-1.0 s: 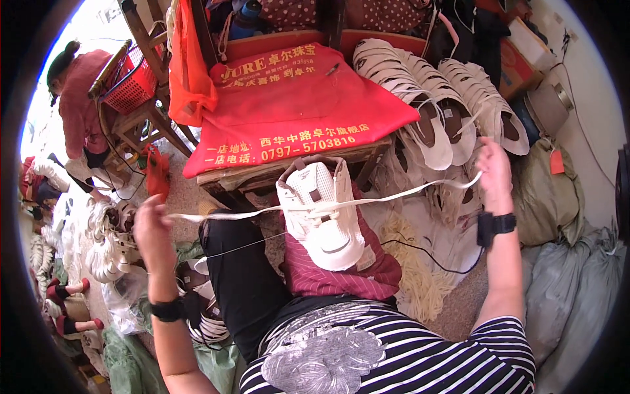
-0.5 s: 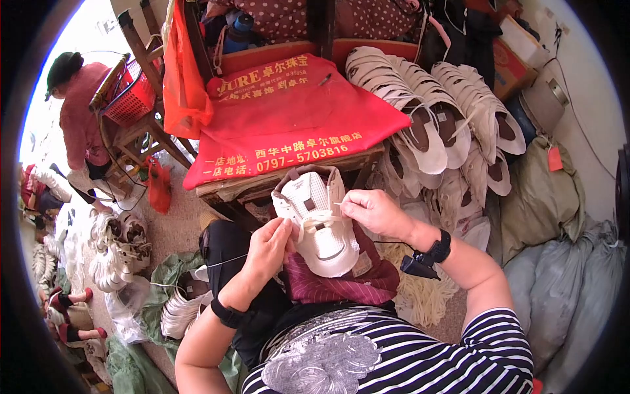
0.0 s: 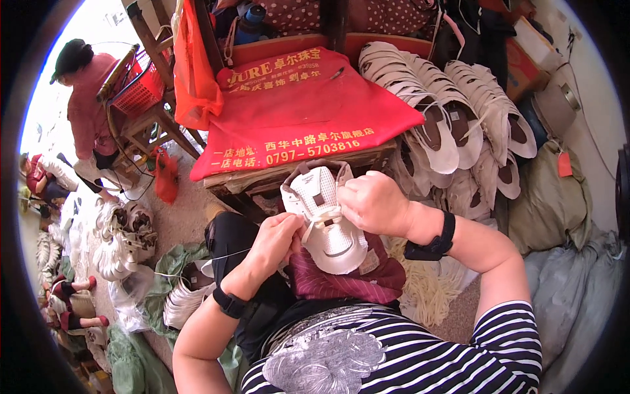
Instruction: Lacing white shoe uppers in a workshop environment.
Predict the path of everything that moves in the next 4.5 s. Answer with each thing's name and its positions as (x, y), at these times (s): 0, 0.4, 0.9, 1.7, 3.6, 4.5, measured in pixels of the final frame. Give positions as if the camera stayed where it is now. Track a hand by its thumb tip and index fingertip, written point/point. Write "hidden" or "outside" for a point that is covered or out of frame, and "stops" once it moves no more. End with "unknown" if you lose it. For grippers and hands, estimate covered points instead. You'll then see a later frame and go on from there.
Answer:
white shoelace: (324, 216) (326, 214) (323, 213) (326, 209) (305, 226) (323, 212)
left hand: (300, 215)/(303, 236) (298, 215)/(289, 214) (294, 219)/(290, 205) (311, 206)/(312, 219) (285, 242)/(289, 239) (305, 204)/(300, 205)
right hand: (345, 208)/(351, 203) (348, 199)/(340, 180) (358, 202)/(358, 189) (328, 205)/(330, 205) (314, 198)/(306, 193) (336, 202)/(332, 194)

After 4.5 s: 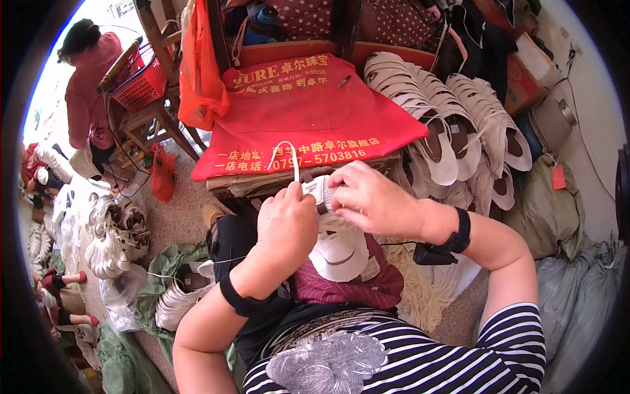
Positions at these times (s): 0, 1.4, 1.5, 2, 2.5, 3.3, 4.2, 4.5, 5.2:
left hand: (310, 210)/(306, 211) (304, 225)/(301, 216) (303, 233)/(300, 226) (312, 223)/(306, 218) (307, 213)/(301, 200) (284, 215)/(282, 212) (198, 204)/(195, 202) (202, 225)/(200, 221) (199, 228)/(194, 231)
right hand: (343, 210)/(340, 202) (370, 185)/(370, 177) (403, 163)/(402, 155) (489, 128)/(492, 128) (392, 188)/(396, 178) (365, 206)/(365, 207) (340, 208)/(334, 196) (344, 202)/(339, 189) (362, 199)/(358, 192)

